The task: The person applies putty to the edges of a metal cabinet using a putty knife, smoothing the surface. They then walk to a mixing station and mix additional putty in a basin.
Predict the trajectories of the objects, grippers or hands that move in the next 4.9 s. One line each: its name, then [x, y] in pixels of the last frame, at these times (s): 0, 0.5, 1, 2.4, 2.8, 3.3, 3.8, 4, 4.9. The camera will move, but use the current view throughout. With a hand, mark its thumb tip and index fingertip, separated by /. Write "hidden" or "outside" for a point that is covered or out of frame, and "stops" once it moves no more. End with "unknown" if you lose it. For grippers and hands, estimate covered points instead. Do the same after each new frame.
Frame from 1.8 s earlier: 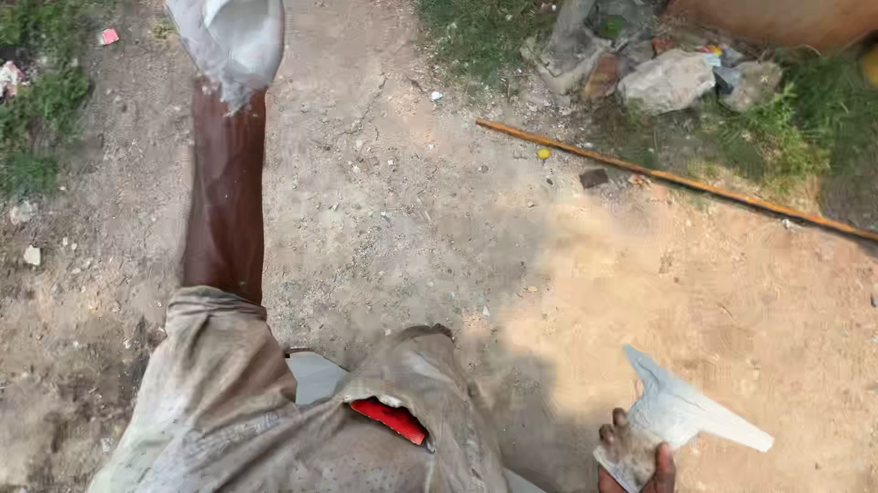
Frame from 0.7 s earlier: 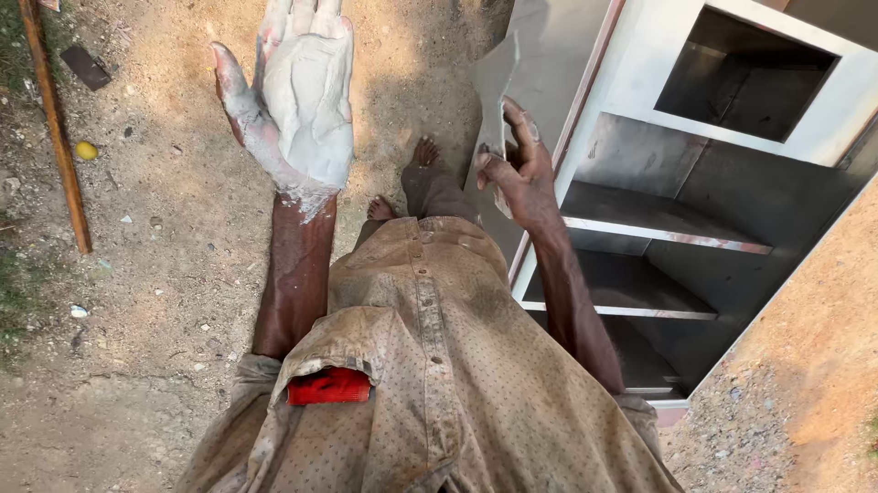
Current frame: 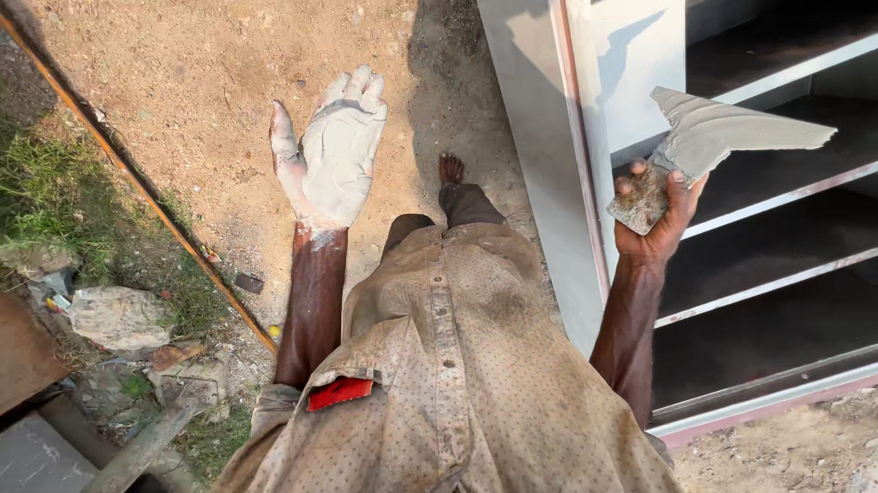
T-shaped putty knife: [693, 144] [623, 235] [518, 49] [594, 330] [591, 334] [593, 255] [482, 178] [480, 171] [479, 207]
lump of grey putty: [340, 153] outside outside [573, 50] [576, 195] [513, 149] [469, 123] [471, 132] [460, 182]
left hand: [268, 109]/[345, 71] outside outside outside/[622, 58] [623, 151]/[625, 202] [537, 76]/[591, 118] [465, 7]/[533, 28] [406, 19]/[486, 19] [300, 108]/[380, 64]
right hand: [677, 175]/[703, 142] [582, 226]/[612, 244] [469, 31]/[515, 59] [580, 311]/[599, 335] [565, 351]/[583, 326] [583, 294]/[581, 270] [526, 179]/[475, 175] [542, 169]/[475, 169] [538, 174]/[469, 209]

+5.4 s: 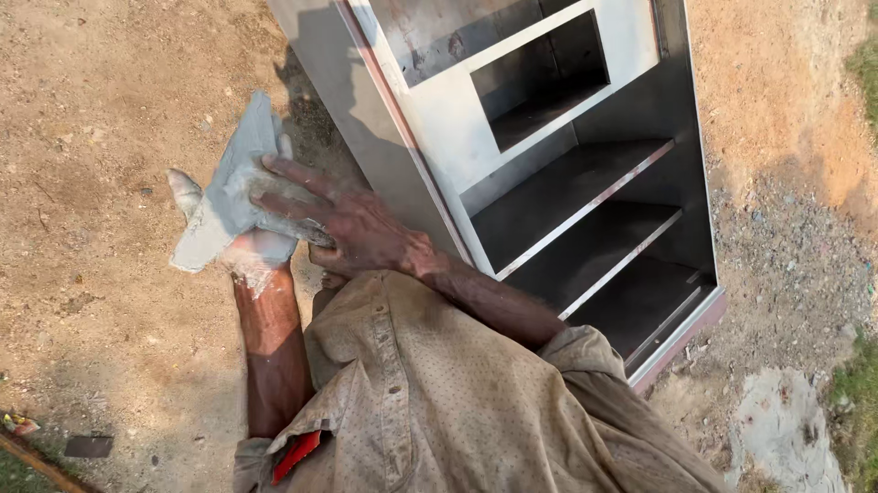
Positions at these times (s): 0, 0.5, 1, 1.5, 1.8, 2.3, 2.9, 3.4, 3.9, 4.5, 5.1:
T-shaped putty knife: [236, 189] [316, 199] [331, 221] [444, 59] [436, 75] [430, 92] [426, 81] [417, 64] [420, 61] [420, 32] [416, 15]
lump of grey putty: [293, 205] [265, 211] [267, 184] [290, 239] [300, 263] [315, 275] [314, 268] [315, 263] [317, 276] [313, 271] [324, 273]
left hand: [194, 171]/[259, 137] [211, 159]/[265, 121] [178, 161]/[217, 128] unknown
right hand: [313, 252]/[260, 194] [364, 264]/[327, 211] [387, 239]/[350, 203] [468, 114]/[444, 75] [483, 78]/[454, 76] [471, 88]/[447, 88] [470, 76]/[444, 76] [468, 55]/[434, 64] [469, 52]/[432, 60] [460, 29]/[437, 25] [456, 25]/[430, 22]

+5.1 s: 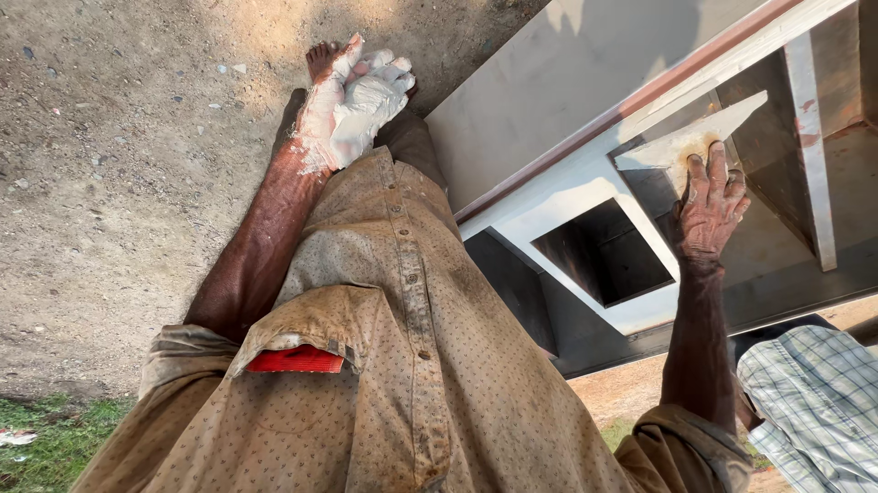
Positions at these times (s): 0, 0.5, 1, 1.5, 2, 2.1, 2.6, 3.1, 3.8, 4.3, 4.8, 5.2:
T-shaped putty knife: [689, 141] [661, 132] [685, 124] [711, 135] [700, 109] [701, 109] [723, 150] [730, 81] [722, 85] [759, 77] [753, 91] [802, 100]
lump of grey putty: [366, 112] [366, 119] [385, 118] [388, 116] [382, 119] [381, 119] [384, 119] [343, 106] [384, 109] [389, 102] [381, 99] [396, 85]
left hand: [352, 36]/[385, 55] [354, 47]/[374, 70] [377, 45]/[387, 72] [375, 44]/[393, 67] [366, 46]/[373, 79] [364, 45]/[371, 79] [377, 37]/[386, 67] [325, 21]/[362, 41] [380, 24]/[420, 46] [377, 16]/[406, 41] [367, 13]/[413, 32] outside/[415, 22]
right hand: [677, 188]/[682, 159] [660, 175]/[661, 151] [689, 174]/[688, 150] [708, 186]/[712, 155] [716, 182]/[704, 117] [715, 182]/[705, 117] [717, 202]/[729, 158] [728, 130]/[733, 99] [726, 152]/[730, 117] [770, 142]/[765, 105] [768, 160]/[757, 129] [783, 187]/[810, 135]

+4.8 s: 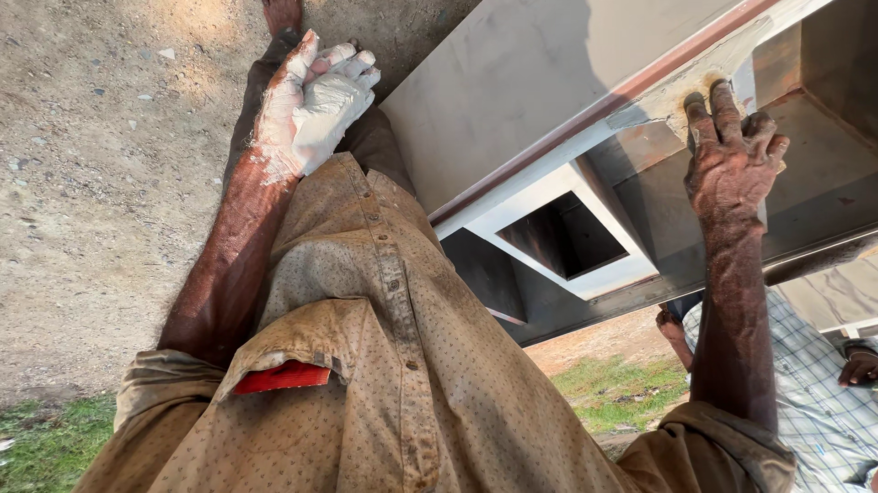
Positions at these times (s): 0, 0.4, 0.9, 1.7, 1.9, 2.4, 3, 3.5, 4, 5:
T-shaped putty knife: [697, 85] [739, 98] [739, 63] [712, 76] [708, 78] [688, 82] [711, 65] [751, 52] [740, 55] [705, 89]
lump of grey putty: [328, 115] [343, 103] [334, 22] [388, 14] [372, 9] [368, 27] [388, 20] [403, 13] [381, 14] [401, 22]
left hand: [303, 27]/[357, 39] [327, 5]/[358, 35] outside outside outside outside outside outside outside outside
right hand: [706, 153]/[699, 123] [718, 180]/[743, 133] [731, 119]/[740, 93] [711, 125]/[716, 102] [705, 124]/[713, 102] [696, 123]/[697, 105] [717, 125]/[714, 103] [757, 123]/[757, 79] [748, 121]/[745, 74] [717, 147]/[712, 114]

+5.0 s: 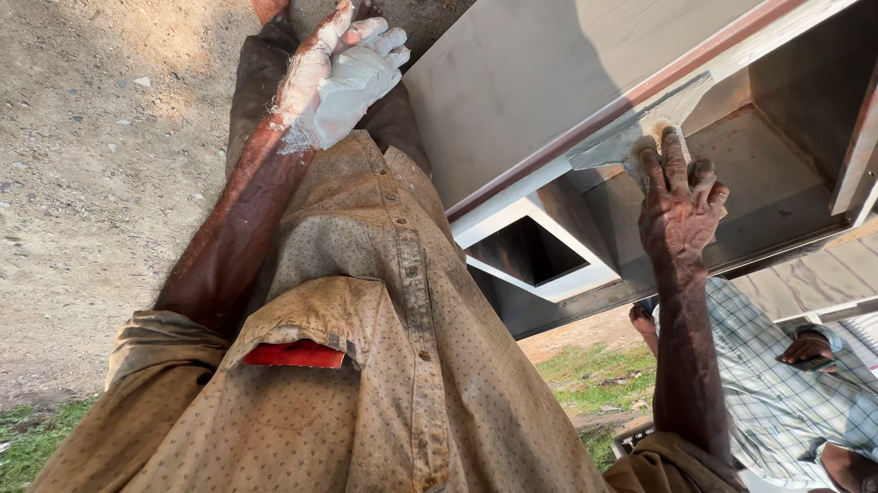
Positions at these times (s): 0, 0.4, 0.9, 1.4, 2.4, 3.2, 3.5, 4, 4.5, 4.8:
T-shaped putty knife: [645, 131] [643, 131] [661, 174] [572, 192] [579, 186] [476, 166] [652, 5] [631, 32] [461, 182] [376, 247]
lump of grey putty: [354, 89] [348, 91] [377, 93] [445, 103] outside outside outside outside [747, 26] [607, 104]
left hand: outside/[343, 45] [333, 9]/[335, 51] [376, 13]/[375, 50] outside/[521, 52] outside outside/[823, 71] outside/[801, 59] [872, 33]/[818, 45] [774, 74]/[699, 91] [637, 152]/[567, 156]
right hand: [657, 184]/[651, 155] [652, 184]/[647, 153] [665, 212]/[660, 177] [549, 238]/[552, 184] [550, 217]/[561, 193] [498, 122]/[466, 166] outside/[644, 10] outside/[624, 22] [479, 144]/[456, 185] [384, 220]/[372, 249]

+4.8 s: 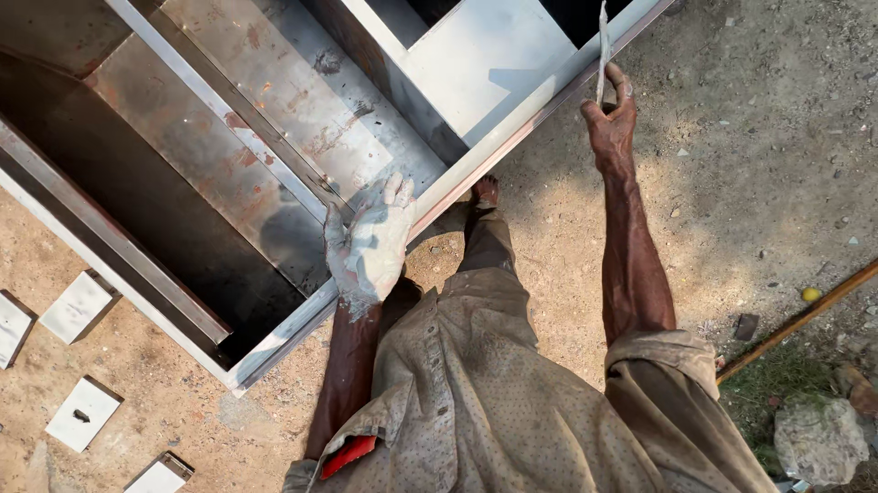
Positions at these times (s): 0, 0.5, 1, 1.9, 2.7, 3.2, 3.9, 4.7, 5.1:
T-shaped putty knife: [604, 52] [591, 133] [545, 161] [417, 178] [511, 340] [467, 309] [282, 238] [300, 186] [299, 207]
lump of grey putty: [379, 249] [519, 177] [471, 258] [427, 248] [521, 348] [495, 379] [535, 339] [552, 313] [546, 321]
left hand: [327, 205]/[382, 177] [454, 137]/[514, 100] [398, 260]/[431, 200] [355, 303]/[340, 237] [501, 396]/[470, 364] [472, 428]/[443, 416] [525, 378]/[520, 361] [543, 354]/[524, 335] [537, 356]/[527, 342]
right hand: [579, 96]/[609, 45] [632, 162]/[599, 147] [591, 186]/[545, 177] [446, 149]/[427, 167] [556, 288]/[524, 343] [511, 279]/[459, 300] [309, 175]/[293, 236] [266, 142]/[283, 172] [270, 164]/[282, 193]

